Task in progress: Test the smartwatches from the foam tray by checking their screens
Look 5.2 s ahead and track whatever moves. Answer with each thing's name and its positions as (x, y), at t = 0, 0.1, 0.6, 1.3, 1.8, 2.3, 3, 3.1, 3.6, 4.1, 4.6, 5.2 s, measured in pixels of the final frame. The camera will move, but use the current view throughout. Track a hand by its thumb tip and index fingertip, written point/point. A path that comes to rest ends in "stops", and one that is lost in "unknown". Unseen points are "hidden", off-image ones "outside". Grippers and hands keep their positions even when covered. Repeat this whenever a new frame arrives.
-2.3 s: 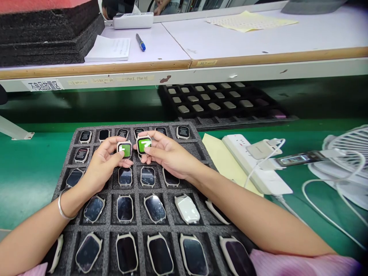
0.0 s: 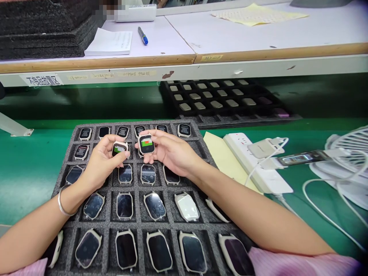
silver square smartwatch: (120, 149) (122, 147) (164, 145) (165, 152) (165, 152) (165, 152) hidden hidden hidden hidden hidden hidden
silver square smartwatch: (146, 144) (146, 141) (191, 139) (192, 149) stops
silver square smartwatch: (74, 175) (74, 175) (74, 175) (74, 175) (65, 170) (117, 147) (110, 146) (111, 146) (113, 147) (114, 148) (119, 151) (119, 152)
silver square smartwatch: hidden hidden hidden (98, 177) (102, 172) (153, 134) (150, 141) (157, 137) (159, 138) (149, 147) (138, 153) (138, 154)
left hand: (131, 152)/(124, 142) (132, 155)/(124, 138) (166, 157)/(164, 141) (78, 174)/(71, 174) (75, 174)/(67, 169) (135, 156)/(128, 142) (125, 151)/(120, 135) (125, 150)/(121, 136) (125, 152)/(123, 138) (126, 153)/(125, 138) (128, 155)/(128, 140) (128, 155)/(128, 140)
right hand: (147, 140)/(141, 136) (149, 143)/(142, 134) (187, 150)/(182, 133) (120, 180)/(116, 170) (97, 177)/(101, 168) (143, 134)/(147, 139) (145, 136)/(142, 134) (148, 137)/(146, 133) (153, 142)/(150, 142) (146, 142)/(138, 138) (140, 160)/(132, 143) (142, 161)/(132, 143)

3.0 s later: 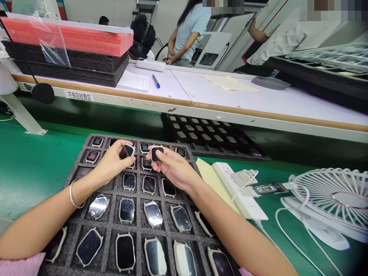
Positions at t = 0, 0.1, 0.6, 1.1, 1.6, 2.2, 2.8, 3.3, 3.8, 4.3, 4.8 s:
silver square smartwatch: (127, 152) (126, 152) (127, 153) (128, 155) (131, 158) stops
silver square smartwatch: (157, 154) (163, 152) (163, 154) (156, 159) (148, 161) stops
left hand: (136, 159)/(133, 146) (136, 158)/(133, 147) (136, 160)/(134, 149) (136, 161)/(135, 149) (138, 163)/(138, 151) stops
right hand: (156, 149)/(150, 149) (157, 150)/(153, 148) (158, 156)/(155, 156) (155, 154)/(146, 151) (151, 166)/(143, 153) stops

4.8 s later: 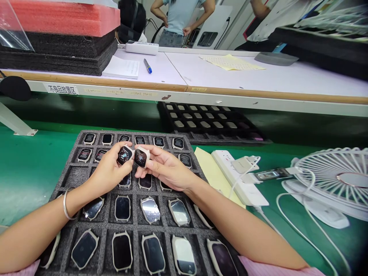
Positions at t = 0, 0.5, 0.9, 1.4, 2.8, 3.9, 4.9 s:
silver square smartwatch: (125, 155) (124, 152) (130, 153) (131, 154) (133, 157) (131, 155) (122, 150)
silver square smartwatch: (141, 157) (143, 153) (148, 151) (147, 153) (149, 154) (148, 153) (164, 171)
left hand: (131, 160)/(132, 145) (134, 155)/(129, 143) (130, 148)/(130, 139) (134, 157)/(132, 146) (134, 154)/(135, 149) (135, 157)/(134, 147) (134, 161)/(128, 136)
right hand: (146, 162)/(136, 148) (147, 157)/(137, 144) (148, 153)/(143, 141) (145, 157)/(142, 145) (145, 154)/(144, 147) (145, 158)/(142, 145) (164, 183)/(158, 154)

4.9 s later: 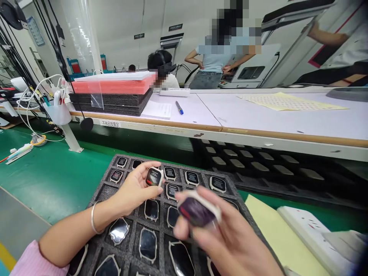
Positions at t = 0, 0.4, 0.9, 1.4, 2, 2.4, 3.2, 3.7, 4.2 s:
silver square smartwatch: (154, 177) (159, 188) (155, 182) (159, 190) (154, 190) (153, 195) (155, 203) (154, 203) (157, 207)
silver square smartwatch: (198, 209) (186, 183) (186, 190) (192, 184) (179, 198) (186, 207) (177, 211) (174, 211) (176, 213)
left hand: (165, 191)/(160, 165) (165, 202)/(165, 179) (159, 196)/(161, 173) (160, 200)/(167, 179) (157, 203)/(160, 180) (161, 211)/(156, 184) (161, 217)/(158, 187) (162, 217)/(157, 190) (158, 213)/(160, 193)
right hand: (198, 222)/(191, 189) (189, 175)/(181, 170) (192, 176)/(178, 176) (191, 172)/(187, 172) (188, 185)/(175, 185) (195, 195)/(177, 193) (177, 224)/(174, 196) (172, 222)/(169, 198) (171, 218)/(170, 201)

